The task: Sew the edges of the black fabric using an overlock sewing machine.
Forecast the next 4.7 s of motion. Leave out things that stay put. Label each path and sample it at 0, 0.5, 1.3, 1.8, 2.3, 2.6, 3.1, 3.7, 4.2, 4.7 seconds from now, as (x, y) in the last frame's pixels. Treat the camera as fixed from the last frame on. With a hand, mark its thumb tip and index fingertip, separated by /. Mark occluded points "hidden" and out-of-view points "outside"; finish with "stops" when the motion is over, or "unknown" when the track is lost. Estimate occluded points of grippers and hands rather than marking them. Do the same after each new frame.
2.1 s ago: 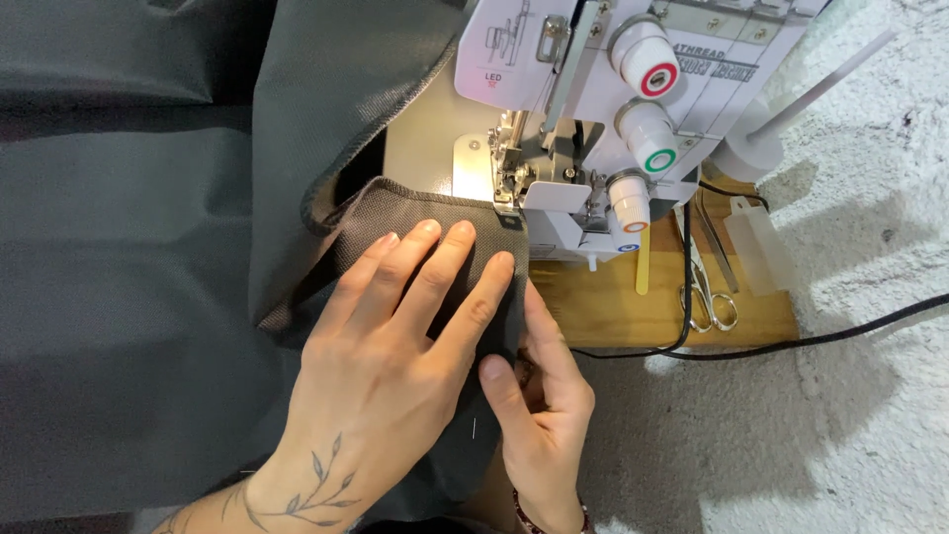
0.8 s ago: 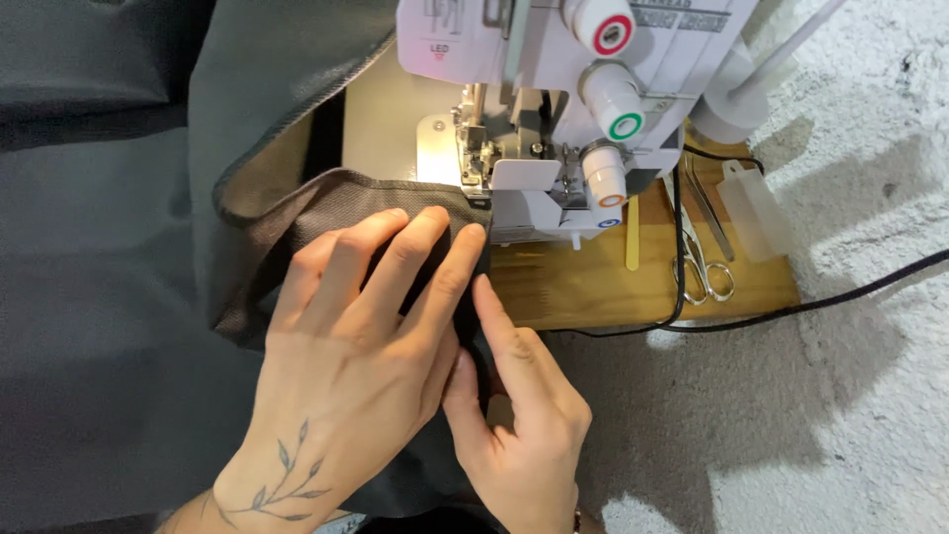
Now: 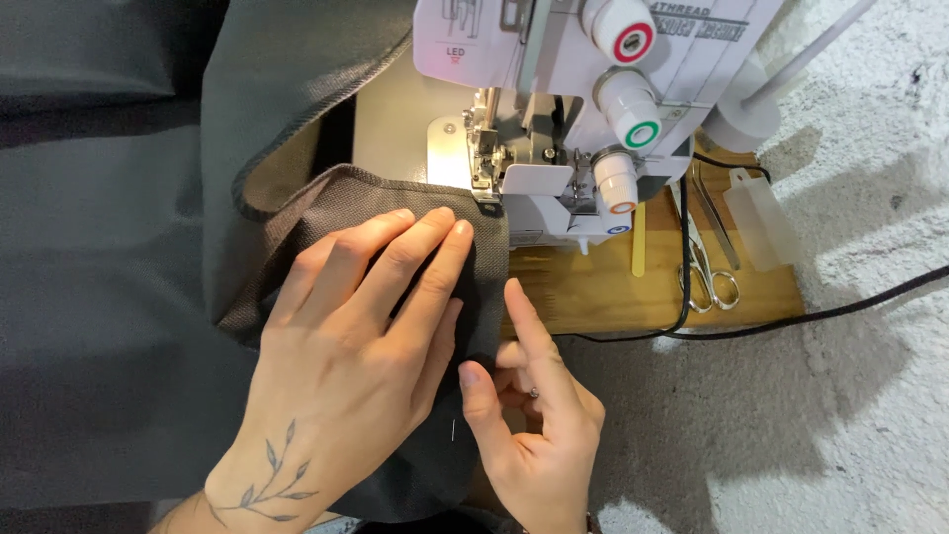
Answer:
black fabric: (200, 252) (200, 255) (202, 252) (209, 240) (211, 227) (215, 222) (214, 228) (198, 225) (181, 238) (186, 248)
silver sewing pin: (452, 430) (452, 430) (452, 430) (452, 430) (452, 430) (452, 430) (452, 430) hidden hidden (487, 247)
left hand: (452, 289)/(462, 226) (450, 278)/(458, 208) (458, 245)/(455, 165) (465, 209)/(461, 132) (470, 207)/(464, 145) (450, 282)/(462, 237) (440, 263)/(459, 223) (438, 249)/(457, 245) (434, 203)/(443, 204) (430, 198)/(455, 180)
right hand: (471, 366)/(514, 293) (475, 365)/(515, 300) (472, 366)/(515, 291) (483, 327)/(510, 252) (498, 324)/(515, 257) (499, 344)/(512, 276) (501, 346)/(517, 280) (541, 317)/(546, 253) (473, 241)/(505, 226) (497, 257)/(540, 247)

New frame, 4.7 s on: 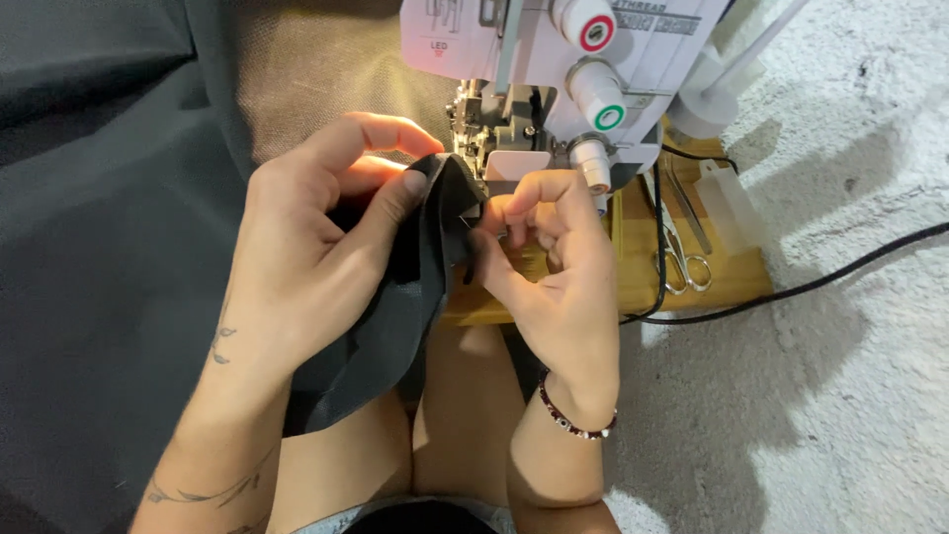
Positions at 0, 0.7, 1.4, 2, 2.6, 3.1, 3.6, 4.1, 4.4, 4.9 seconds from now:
black fabric: (185, 223) (243, 193) (216, 186) (40, 326) (101, 373) (110, 455) outside outside (137, 457) (154, 360)
left hand: (413, 178)/(436, 161) (420, 334)/(440, 289) (307, 242)/(317, 233) (238, 155)/(227, 119) (218, 39)/(186, 112) (236, 92)/(175, 154) unknown
right hand: (478, 235)/(517, 224) (811, 43)/(789, 60) (783, 128)/(779, 123) (315, 435)/(367, 355) (395, 475)/(425, 484) outside outside outside/(491, 426) (472, 494)/(500, 398) (475, 484)/(503, 386)

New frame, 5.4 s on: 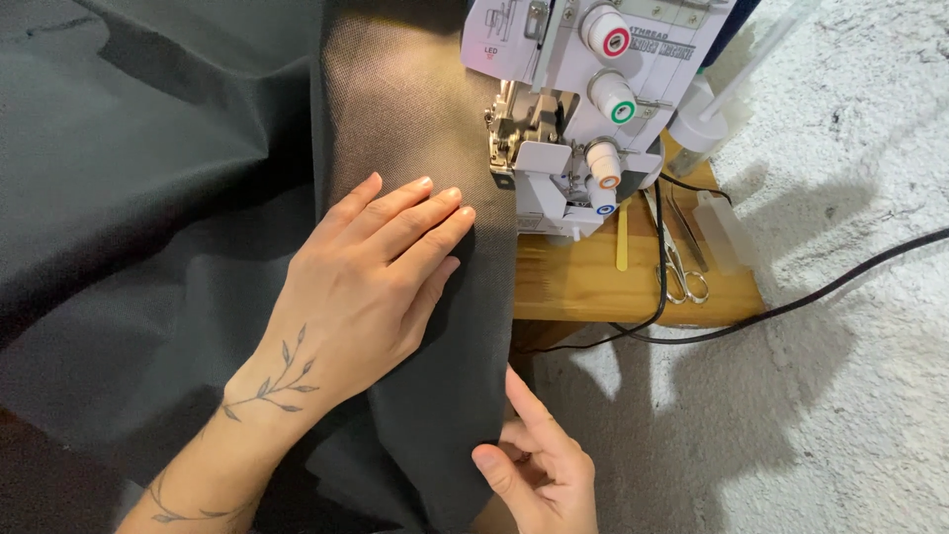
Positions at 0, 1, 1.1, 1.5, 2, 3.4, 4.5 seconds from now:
black fabric: (252, 245) (237, 242) (228, 245) (225, 245) (266, 266) (289, 223) (273, 188)
left hand: (451, 256)/(471, 217) (440, 203)/(465, 181) (444, 201)/(466, 177) (462, 208)/(478, 173) (451, 173)/(479, 146) (448, 103)/(474, 79) (448, 221)/(459, 206)
right hand: (481, 449)/(511, 371) (476, 418)/(504, 343) (478, 411)/(505, 335) (484, 401)/(513, 325) (480, 395)/(510, 319) (480, 339)/(509, 272) (487, 321)/(511, 259)

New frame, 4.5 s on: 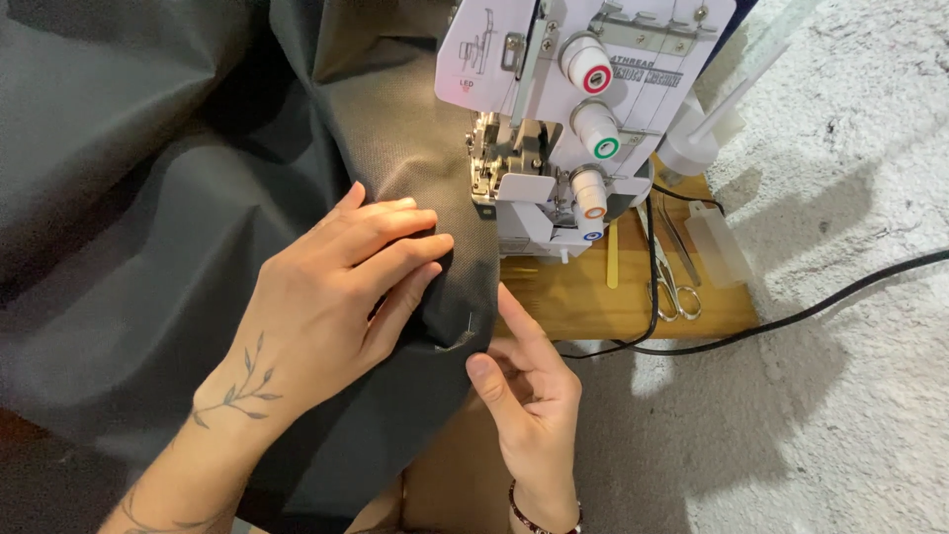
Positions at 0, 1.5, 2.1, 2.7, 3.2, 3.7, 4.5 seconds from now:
black fabric: (245, 245) (233, 239) (209, 249) (213, 242) (274, 238) (229, 301) (118, 504)
silver sewing pin: (470, 322) (470, 322) (470, 276) (471, 220) hidden hidden hidden
left hand: (431, 265)/(443, 249) (456, 236)/(457, 196) (434, 182)/(440, 179) (427, 170)/(432, 144) (403, 366)/(415, 321) (325, 533)/(342, 442) outside
right hand: (475, 358)/(500, 291) (483, 323)/(505, 267) (509, 250)/(516, 226) (485, 228)/(517, 218) (797, 140)/(777, 128) (741, 121)/(734, 113) (469, 432)/(423, 436)

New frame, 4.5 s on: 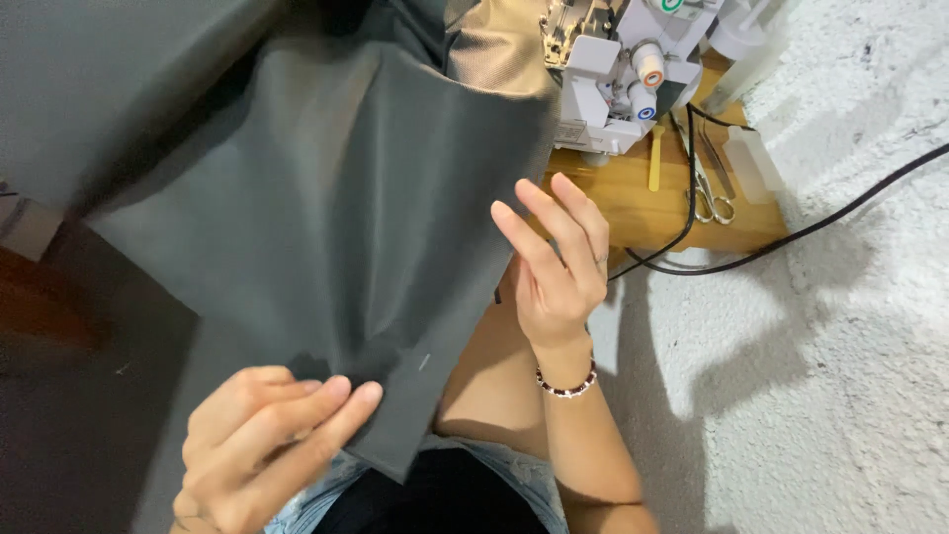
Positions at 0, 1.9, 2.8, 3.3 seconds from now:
black fabric: (282, 193) (352, 204) (336, 109) (326, 91)
right hand: (535, 216)/(500, 208) (510, 394)/(499, 400) (586, 129)/(552, 121) (580, 110)/(562, 94)

